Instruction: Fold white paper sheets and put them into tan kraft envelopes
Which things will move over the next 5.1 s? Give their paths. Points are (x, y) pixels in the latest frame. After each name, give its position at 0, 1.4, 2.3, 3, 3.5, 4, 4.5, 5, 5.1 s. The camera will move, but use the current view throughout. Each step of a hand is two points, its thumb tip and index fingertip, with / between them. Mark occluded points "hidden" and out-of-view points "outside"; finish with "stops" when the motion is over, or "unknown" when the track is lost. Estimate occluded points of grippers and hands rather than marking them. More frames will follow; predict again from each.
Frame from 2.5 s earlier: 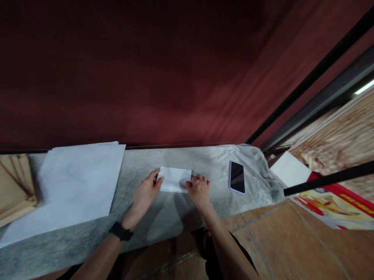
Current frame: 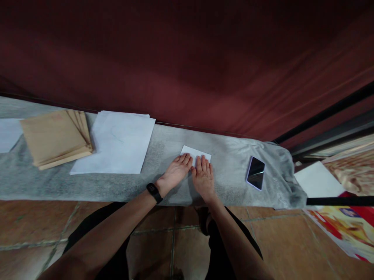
left hand: (186, 167)/(192, 159) (190, 166)/(195, 154) (188, 162)/(185, 149) (184, 160)/(181, 148) (188, 170)/(192, 158) (186, 170)/(185, 156) (183, 167)/(180, 154) (186, 175)/(188, 161) (185, 173)/(186, 160)
right hand: (194, 169)/(199, 158) (189, 163)/(192, 152) (197, 166)/(206, 156) (206, 168)/(210, 158) (192, 170)/(197, 158) (195, 175)/(203, 162) (201, 173)/(210, 162) (189, 179)/(196, 165) (191, 178)/(199, 165)

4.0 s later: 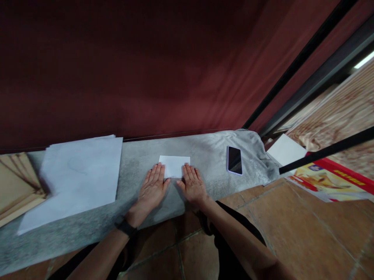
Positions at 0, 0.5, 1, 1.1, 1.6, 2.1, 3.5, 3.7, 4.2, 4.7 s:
left hand: (168, 180)/(163, 167) (163, 179)/(158, 167) (168, 186)/(168, 171) (167, 184)/(165, 170) (164, 181)/(159, 168) (171, 186)/(174, 172) (166, 172)/(162, 161) (171, 172)/(171, 160) (169, 170)/(169, 158) (167, 168)/(163, 158)
right hand: (177, 182)/(183, 167) (183, 178)/(189, 165) (172, 188)/(177, 172) (174, 187)/(179, 171) (178, 185)/(186, 170) (171, 186)/(175, 172) (182, 174)/(191, 162) (178, 172)/(183, 161) (173, 170)/(178, 159) (179, 169)/(187, 159)

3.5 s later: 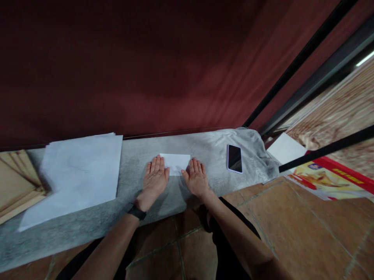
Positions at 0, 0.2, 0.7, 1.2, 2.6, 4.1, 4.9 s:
left hand: (167, 170)/(162, 159) (172, 170)/(171, 158) (169, 167)/(169, 156) (168, 166)/(164, 156) (169, 186)/(172, 171) (172, 168)/(172, 157) (162, 163)/(160, 156)
right hand: (182, 172)/(191, 161) (178, 170)/(183, 159) (173, 168)/(178, 157) (179, 167)/(187, 157) (172, 186)/(180, 169) (175, 168)/(180, 158) (179, 169)/(188, 158)

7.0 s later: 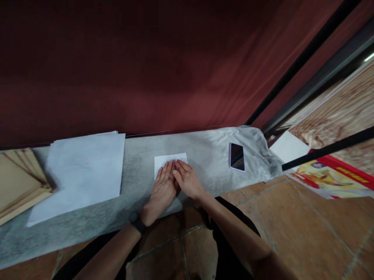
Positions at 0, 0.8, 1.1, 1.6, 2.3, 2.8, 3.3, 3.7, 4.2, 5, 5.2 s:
left hand: (174, 179)/(175, 165) (169, 182)/(160, 168) (166, 178)/(159, 164) (176, 176)/(179, 163) (165, 171)/(158, 159) (177, 169)/(178, 157) (173, 170)/(175, 157) (173, 172)/(170, 159) (172, 178)/(175, 165) (173, 188)/(168, 172) (173, 188)/(171, 171)
right hand: (175, 173)/(175, 163) (178, 181)/(185, 166) (179, 177)/(186, 165) (175, 169)/(177, 159) (179, 169)/(186, 157) (182, 165)/(185, 157) (174, 165)/(177, 157) (176, 170)/(181, 158) (174, 174)/(178, 162) (181, 181)/(189, 167) (179, 183)/(183, 168)

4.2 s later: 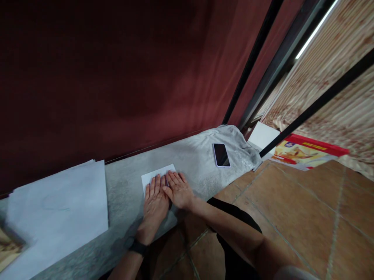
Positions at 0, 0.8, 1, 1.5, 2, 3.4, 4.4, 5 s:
left hand: (164, 193)/(164, 179) (166, 203)/(158, 188) (166, 203)/(161, 187) (165, 201)/(159, 188) (176, 187)/(171, 177) (165, 182)/(157, 173) (164, 183)/(155, 174) (162, 186)/(151, 177)
right hand: (165, 189)/(167, 175) (174, 193)/(179, 177) (171, 196)/(173, 180) (172, 200)/(173, 184) (179, 193)/(172, 185) (169, 183)/(170, 170) (171, 181)/(173, 169) (169, 182)/(170, 171)

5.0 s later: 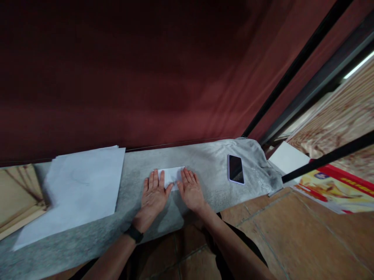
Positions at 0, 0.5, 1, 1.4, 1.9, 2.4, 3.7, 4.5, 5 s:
left hand: (170, 185)/(162, 173) (166, 186)/(159, 174) (176, 195)/(173, 179) (173, 197)/(163, 182) (176, 188)/(176, 175) (175, 184)/(171, 172) (174, 185)/(173, 173) (173, 187)/(176, 175) (172, 187)/(174, 175)
right hand: (178, 183)/(180, 172) (174, 192)/(178, 177) (177, 191)/(180, 177) (179, 192)/(182, 178) (179, 192)/(182, 178) (180, 191)/(182, 179) (177, 194)/(180, 180) (176, 191)/(178, 178) (174, 192)/(176, 178)

